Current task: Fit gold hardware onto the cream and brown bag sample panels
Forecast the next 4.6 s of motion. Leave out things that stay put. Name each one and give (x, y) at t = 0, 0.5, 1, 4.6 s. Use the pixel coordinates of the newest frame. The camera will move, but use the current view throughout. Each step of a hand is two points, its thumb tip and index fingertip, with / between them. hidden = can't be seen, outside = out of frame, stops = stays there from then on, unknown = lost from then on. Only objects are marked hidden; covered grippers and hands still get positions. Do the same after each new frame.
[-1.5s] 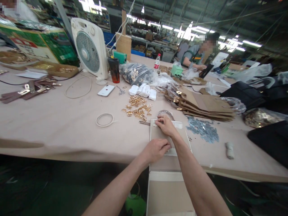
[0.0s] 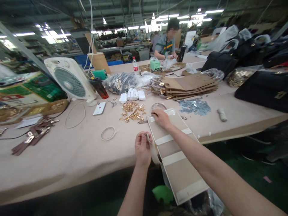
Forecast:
cream bag panel: (175, 156) (181, 153) (180, 154) (178, 148)
wide cream tape strip: (153, 151) (141, 156) (133, 159) (100, 160)
left hand: (145, 134)/(147, 134) (126, 147)/(129, 146) (117, 153)/(119, 151) unknown
right hand: (153, 114)/(151, 114) (154, 132)/(152, 130) (154, 135)/(153, 134) (185, 130)/(182, 126)

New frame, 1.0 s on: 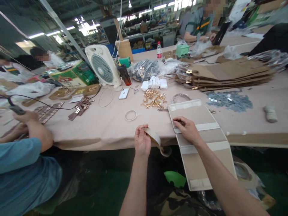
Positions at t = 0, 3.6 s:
cream bag panel: (202, 145) (201, 137)
wide cream tape strip: (154, 137) (128, 131)
right hand: (176, 122)/(174, 121) (213, 121)/(209, 117)

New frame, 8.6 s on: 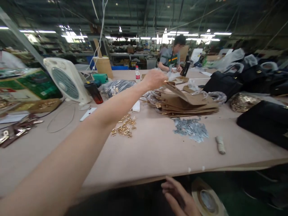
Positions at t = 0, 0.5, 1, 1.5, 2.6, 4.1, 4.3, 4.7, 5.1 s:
brown bag panel with handles: (180, 91) (167, 117) (159, 156) (156, 162) (122, 161) (145, 179) (147, 178) (149, 176) (150, 178)
left hand: (166, 82)/(164, 82) (143, 125)/(148, 120) outside/(153, 214) outside (73, 182)/(83, 165) (136, 158)/(140, 156) (136, 157)/(139, 155) (135, 156)/(137, 154) (135, 157)/(135, 156)

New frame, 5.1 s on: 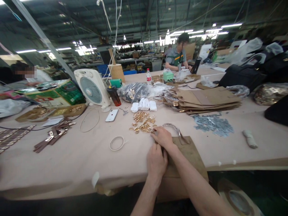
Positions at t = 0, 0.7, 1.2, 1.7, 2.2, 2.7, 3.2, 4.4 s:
thin white tape roll: (117, 143) (117, 143) (117, 143) (143, 145) (146, 145) (147, 145) (143, 147) (142, 149)
metal thread snips: (154, 133) (155, 138) (153, 140) (156, 134) (162, 141) (163, 149) (162, 149) (161, 149)
left hand: (163, 150)/(162, 149) (162, 153)/(162, 153) (124, 147)/(123, 141) (148, 152)/(150, 146) (151, 152)/(153, 146) (153, 153)/(154, 147) (150, 152)/(155, 145) (153, 151)/(155, 150)
right hand: (152, 135)/(153, 130) (153, 139)/(151, 139) (151, 140)/(150, 140) (155, 135)/(153, 134) (160, 142)/(157, 139) (158, 148)/(156, 148) (158, 149)/(157, 151) (157, 150)/(155, 150)

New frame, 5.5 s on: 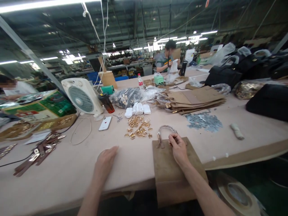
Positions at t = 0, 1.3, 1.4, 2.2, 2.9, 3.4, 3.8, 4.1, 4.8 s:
left hand: (115, 153)/(118, 146) (172, 142)/(170, 137) (172, 142)/(170, 137) (172, 142)/(171, 137) (172, 144)/(172, 137) (172, 142)/(168, 135) (172, 143)/(169, 135) (174, 144)/(170, 136) (174, 144)/(172, 138)
right hand: (170, 136)/(170, 137) (178, 135)/(178, 135) (178, 135)/(177, 134) (173, 138)/(172, 136) (172, 140)/(172, 134) (176, 138)/(174, 135) (172, 140)/(169, 138) (175, 140)/(172, 137) (174, 140)/(171, 140)

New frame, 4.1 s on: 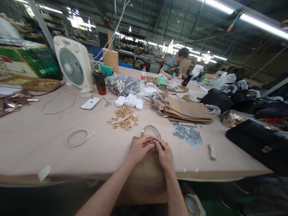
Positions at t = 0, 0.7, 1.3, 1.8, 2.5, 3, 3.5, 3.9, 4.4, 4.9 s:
left hand: (154, 146)/(153, 137) (154, 147)/(153, 140) (156, 147)/(153, 135) (155, 145)/(157, 141) (153, 144)/(155, 140) (154, 145)/(156, 141) stops
right hand: (156, 142)/(154, 139) (155, 142)/(153, 141) (157, 141)/(155, 141) (158, 141)/(156, 139) (158, 144)/(157, 142) (157, 145)/(156, 145) (157, 146)/(156, 146) (158, 144)/(156, 143) (159, 143)/(157, 145) (164, 141)/(158, 140)

